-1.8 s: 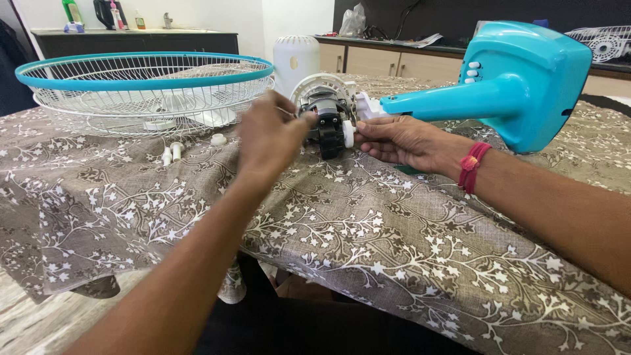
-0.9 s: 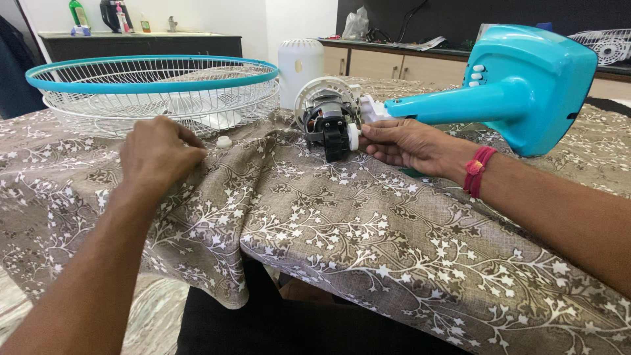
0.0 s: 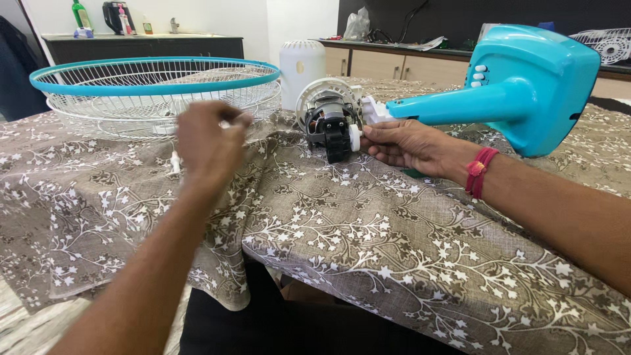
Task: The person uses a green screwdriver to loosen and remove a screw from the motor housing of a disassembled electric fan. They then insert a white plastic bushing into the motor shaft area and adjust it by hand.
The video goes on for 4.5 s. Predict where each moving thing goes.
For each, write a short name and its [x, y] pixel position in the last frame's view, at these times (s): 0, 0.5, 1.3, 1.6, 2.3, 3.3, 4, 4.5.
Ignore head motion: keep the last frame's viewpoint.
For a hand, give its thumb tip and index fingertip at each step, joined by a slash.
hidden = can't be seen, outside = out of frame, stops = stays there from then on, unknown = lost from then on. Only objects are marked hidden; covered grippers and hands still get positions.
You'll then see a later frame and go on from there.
small metal screw: hidden [361, 109] [360, 117] [357, 118] [370, 121] [362, 133] stops
left hand: [248, 116]/[245, 117] [358, 104]/[359, 106] [361, 113]/[354, 118] [361, 109]/[354, 115] [360, 162]/[354, 123] [350, 158]/[359, 123] [352, 156]/[359, 119] [349, 153]/[353, 114]
right hand: [370, 130]/[365, 136] [371, 129]/[366, 133] [369, 121]/[368, 104] [362, 121]/[358, 101] [378, 113]/[371, 106] [373, 131]/[368, 128] [372, 128]/[369, 129] [367, 129]/[368, 133]

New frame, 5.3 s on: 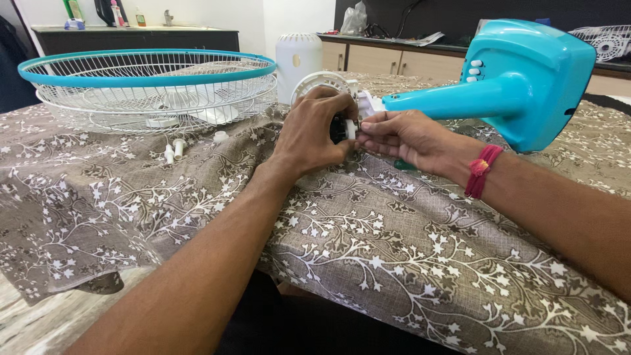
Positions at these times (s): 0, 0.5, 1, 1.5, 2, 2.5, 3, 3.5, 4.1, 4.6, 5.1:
green screwdriver: [406, 166] [406, 166] [406, 166] [406, 166] [406, 166] [406, 166] [406, 166] [417, 153] [403, 119] [402, 125] [401, 126]
left hand: [348, 144]/[351, 117] [345, 145]/[353, 118] [350, 148]/[354, 113] [354, 148]/[358, 110] [355, 149]/[358, 114] [353, 148]/[356, 112] [355, 149]/[356, 112] [360, 134]/[355, 112] [359, 137]/[355, 112] [355, 136]/[354, 110] [351, 137]/[354, 112]
right hand: [370, 123]/[366, 126] [370, 120]/[365, 123] [370, 124]/[363, 127] [368, 122]/[361, 127] [364, 118]/[360, 133] [366, 125]/[360, 138] [370, 128]/[380, 141] [410, 160]/[405, 152] [427, 112]/[423, 107] [422, 123]/[421, 116] [418, 121]/[414, 122]

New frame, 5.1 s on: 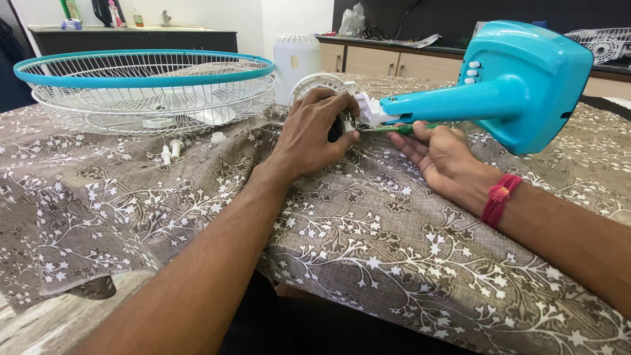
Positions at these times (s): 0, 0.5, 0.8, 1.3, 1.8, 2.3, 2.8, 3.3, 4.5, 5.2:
left hand: [350, 138]/[354, 114] [354, 140]/[357, 125] [351, 140]/[355, 124] [359, 144]/[355, 125] [363, 140]/[355, 125] [361, 135]/[356, 126] [364, 133]/[359, 130] [359, 131]/[360, 128] stops
right hand: [417, 122]/[413, 124] [412, 119]/[406, 123] [412, 120]/[406, 124] [411, 121]/[404, 126] [410, 117]/[404, 124] [407, 115]/[399, 127] [406, 109]/[405, 128] [416, 108]/[410, 129] [415, 116]/[419, 121] [426, 107]/[421, 113]

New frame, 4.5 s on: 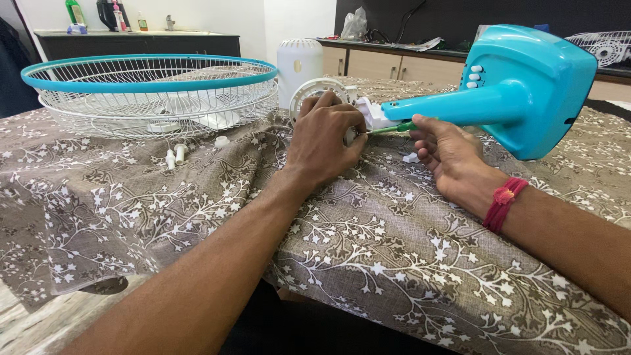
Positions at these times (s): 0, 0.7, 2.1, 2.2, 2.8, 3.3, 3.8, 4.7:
left hand: [359, 137]/[361, 133] [359, 137]/[360, 133] [362, 137]/[360, 134] [362, 136]/[360, 134] [358, 155]/[360, 126] [359, 157]/[355, 114] [339, 156]/[335, 97] [340, 165]/[321, 93]
right hand: [417, 121]/[421, 126] [428, 112]/[423, 118] [430, 109]/[427, 111] [427, 114]/[423, 113] [422, 113]/[423, 132] [416, 121]/[410, 135] [407, 125]/[408, 130] [406, 123]/[408, 125]

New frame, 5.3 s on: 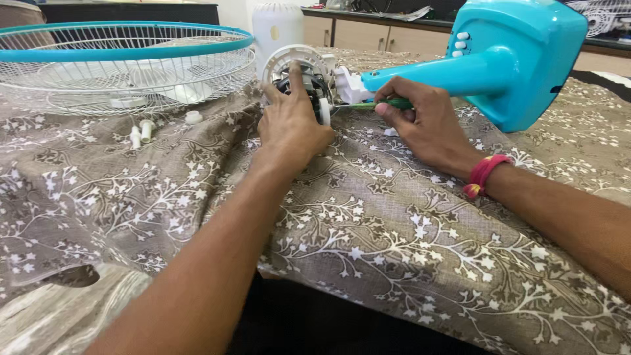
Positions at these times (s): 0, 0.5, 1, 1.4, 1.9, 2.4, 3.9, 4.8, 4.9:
green screwdriver: [374, 104] [372, 106] [370, 107] [367, 105] [368, 104] [368, 105] [361, 106] stops
left hand: [323, 140]/[291, 63] [331, 137]/[268, 107] [324, 121]/[267, 98] [315, 122]/[288, 134] [323, 122]/[269, 104] [321, 123]/[274, 113] [323, 123]/[277, 113] [320, 130]/[275, 116] [322, 130]/[274, 114]
right hand: [378, 108]/[382, 103] [376, 109]/[377, 102] [375, 111]/[374, 103] [372, 109]/[370, 98] [378, 107]/[379, 99] [376, 107]/[373, 101] [371, 95]/[372, 114] [365, 102]/[363, 93] [364, 102]/[361, 92]

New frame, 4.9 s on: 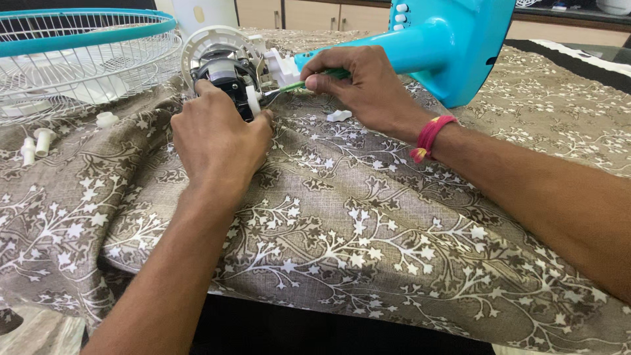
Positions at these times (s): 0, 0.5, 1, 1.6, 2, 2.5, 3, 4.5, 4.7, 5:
left hand: [265, 116]/[208, 102] [269, 104]/[209, 102] [271, 108]/[206, 100] [267, 103]/[207, 101] [270, 109]/[206, 102] [265, 114]/[204, 97] [262, 116]/[201, 96] [254, 130]/[206, 100] [251, 133]/[205, 99] [245, 130]/[203, 96]
right hand: [303, 82]/[301, 71] [307, 86]/[306, 76] [308, 87]/[322, 100] [305, 101]/[315, 88] [302, 94]/[301, 80] [305, 92]/[303, 81] [306, 102]/[310, 82] [305, 76]/[308, 85] [299, 93]/[316, 81] [305, 74]/[312, 93]

